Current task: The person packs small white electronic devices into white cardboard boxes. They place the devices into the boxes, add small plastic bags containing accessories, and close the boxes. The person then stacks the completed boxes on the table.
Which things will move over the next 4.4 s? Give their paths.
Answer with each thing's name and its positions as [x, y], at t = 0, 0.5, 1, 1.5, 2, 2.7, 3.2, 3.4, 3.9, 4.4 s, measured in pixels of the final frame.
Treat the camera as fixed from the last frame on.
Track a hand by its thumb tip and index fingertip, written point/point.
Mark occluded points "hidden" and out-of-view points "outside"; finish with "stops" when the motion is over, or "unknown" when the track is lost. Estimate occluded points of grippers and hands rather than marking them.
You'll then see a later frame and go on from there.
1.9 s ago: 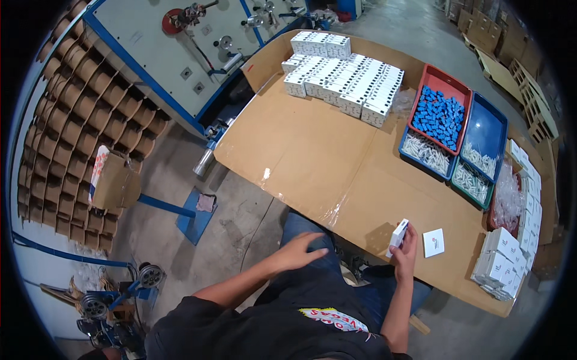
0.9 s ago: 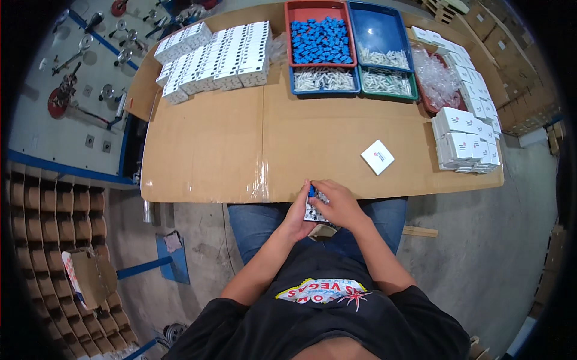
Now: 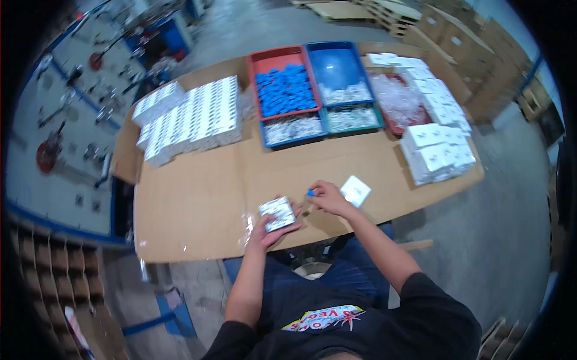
white plastic device base: [278, 214] [274, 213] [277, 217] [280, 217] [279, 217] [291, 224] [306, 233] [299, 230] [298, 230] [305, 233]
white square lid with logo: [355, 191] [355, 191] [355, 191] [355, 191] [346, 188] [339, 212] [329, 216] [316, 227] [309, 232] [322, 222]
small clear accessory bag: [279, 213] [275, 212] [279, 216] [286, 217] [307, 184] stops
left hand: [274, 219]/[280, 196] [271, 216]/[276, 195] [266, 207]/[278, 199] [264, 209]/[279, 200] [258, 208]/[279, 197] [271, 213]/[293, 204] [289, 216]/[315, 219] stops
right hand: [308, 198]/[310, 192] [284, 126]/[288, 108] [282, 228]/[285, 221] [288, 222]/[291, 218] [339, 194]/[345, 177] [355, 195]/[328, 195] [337, 208]/[321, 199] [315, 241]/[318, 205] [312, 244]/[314, 211] [333, 214]/[319, 209]

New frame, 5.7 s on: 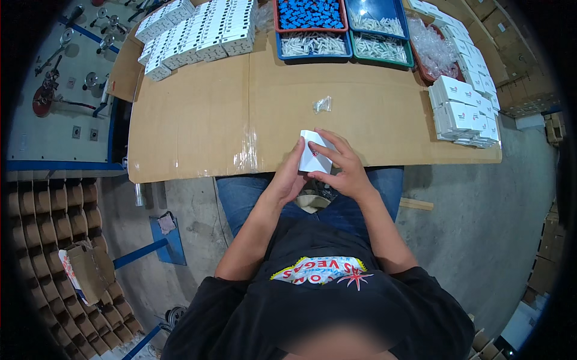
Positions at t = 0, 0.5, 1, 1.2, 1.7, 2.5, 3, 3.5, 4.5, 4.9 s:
white plastic device base: [308, 155] [332, 162] [331, 157] [336, 179] [488, 112] hidden hidden hidden hidden hidden
white square lid with logo: [316, 152] [334, 166] [335, 167] [337, 179] [489, 109] hidden hidden hidden hidden hidden
small clear accessory bag: [323, 104] [323, 104] [323, 104] [323, 104] [323, 104] [323, 104] [317, 124] [327, 137] [332, 41] [326, 34]
left hand: [299, 139]/[316, 140] [327, 173]/[327, 157] [331, 167]/[330, 158] [334, 166]/[332, 151] [311, 150]/[310, 141] [316, 146]/[310, 140] [305, 128]/[303, 121] [323, 139]/[326, 141] [302, 125]/[293, 119] [303, 126]/[294, 119]
right hand: [314, 177]/[312, 146] [357, 135]/[340, 148] [347, 137]/[344, 141] [346, 169]/[341, 145] [490, 113]/[496, 118] [356, 113]/[357, 112] [324, 126]/[326, 124] [335, 133]/[326, 129] [329, 42]/[331, 42] [329, 35]/[337, 40]

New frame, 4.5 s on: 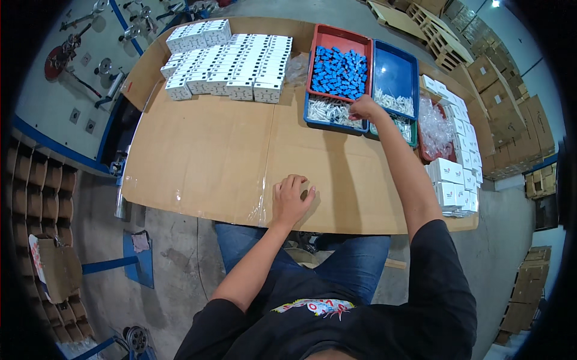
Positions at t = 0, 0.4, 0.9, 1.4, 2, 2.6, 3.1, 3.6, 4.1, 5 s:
left hand: [312, 188]/[305, 181] [313, 190]/[306, 181] [310, 191]/[302, 183] [307, 190]/[303, 182] [331, 189]/[324, 174] [328, 192]/[320, 177] [328, 196]/[321, 180] [331, 189]/[321, 174] stops
right hand: [348, 110]/[350, 111] [351, 104]/[356, 110] [438, 114]/[439, 115] [374, 166]/[373, 169] [434, 120]/[435, 121] [433, 111]/[434, 104] [445, 107]/[447, 99] [398, 117]/[394, 113] [403, 118]/[398, 112] [393, 114]/[390, 110]

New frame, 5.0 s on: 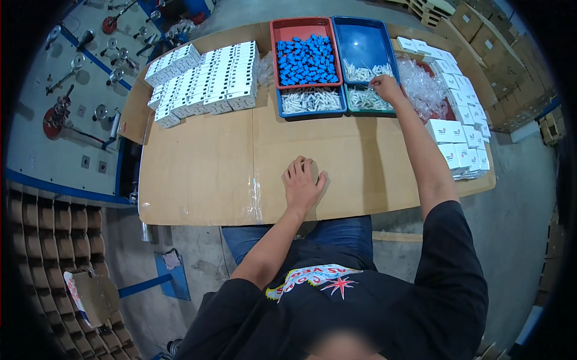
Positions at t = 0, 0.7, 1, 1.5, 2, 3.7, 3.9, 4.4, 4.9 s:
white plastic device base: hidden hidden hidden hidden hidden [266, 164] [274, 171] [302, 189] [296, 191]
white square lid with logo: hidden hidden hidden hidden hidden [267, 161] [278, 169] [307, 190] [301, 192]
left hand: [323, 173]/[310, 161] [325, 175]/[312, 162] [287, 168]/[279, 157] [216, 177]/[207, 171] [218, 177]/[208, 171] [236, 183]/[226, 176] [251, 176]/[261, 176] [296, 180]/[313, 179] [290, 184]/[306, 181]
right hand: [374, 86]/[371, 82] [422, 85]/[428, 85] [383, 78]/[381, 75] [194, 72]/[196, 53] [196, 59]/[190, 47] [266, 173]/[269, 151] [284, 188]/[276, 153] [300, 209]/[303, 172] [304, 205]/[299, 177]

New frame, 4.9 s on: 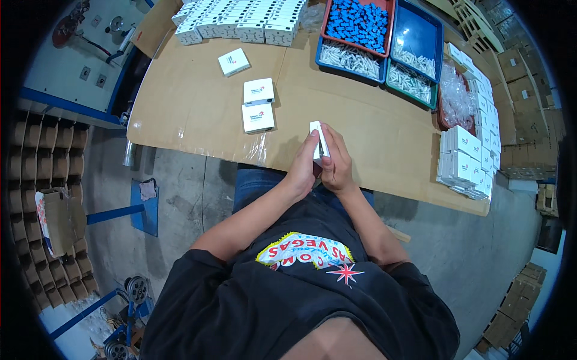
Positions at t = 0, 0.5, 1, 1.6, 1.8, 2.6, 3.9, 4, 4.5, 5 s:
white plastic device base: [316, 139] [313, 141] [312, 144] [281, 123] [273, 130] [295, 141] [305, 145] [312, 144] [332, 131] [331, 130]
white square lid with logo: [324, 142] [354, 127] [345, 129] [345, 129] [345, 129] [345, 129] [344, 129] [346, 128] [361, 128] [361, 128]
small clear accessory bag: hidden [311, 141] [310, 147] [280, 126] [273, 130] [297, 142] [307, 115] stops
left hand: [312, 131]/[328, 134] [297, 128]/[318, 121] [309, 155]/[313, 128] [284, 134]/[277, 115] [276, 141]/[269, 116] [283, 131]/[293, 124] [292, 132]/[302, 138] [306, 131]/[310, 137] [278, 107]/[255, 92] [274, 96]/[247, 77]
right hand: [324, 156]/[325, 126] [376, 126]/[358, 118] [315, 138]/[322, 136] [323, 130]/[322, 123] [324, 150]/[323, 146] [300, 145]/[302, 146] [332, 139]/[350, 119] [332, 139]/[346, 117] [326, 150]/[331, 128] [328, 141]/[333, 128]

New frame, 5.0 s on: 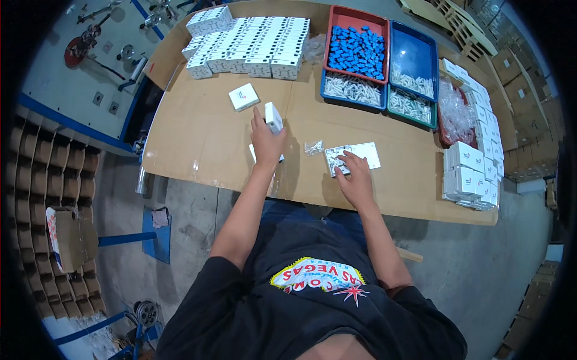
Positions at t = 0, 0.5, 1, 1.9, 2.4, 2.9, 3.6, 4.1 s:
white plastic device base: [338, 160] [366, 163] [411, 173] stops
white square lid with logo: [366, 155] [393, 162] [431, 178] stops
white plastic device base: [272, 119] [292, 176] [324, 182] [319, 185] [322, 181] [316, 181] stops
white square lid with logo: [276, 117] [293, 174] [329, 182] [323, 185] [359, 167] [356, 173] stops
left hand: [283, 129]/[257, 112] [286, 179]/[300, 166] [330, 186]/[319, 155] [309, 169]/[331, 174] [306, 167]/[330, 164] [319, 192]/[323, 168] [320, 190]/[321, 165] [321, 195]/[324, 168]
right hand: [336, 170]/[340, 158] [360, 168]/[377, 151] [352, 172]/[355, 159] [314, 198]/[319, 168] [351, 164]/[358, 150] [324, 175]/[324, 173] [323, 172]/[323, 164] [324, 174]/[323, 169]

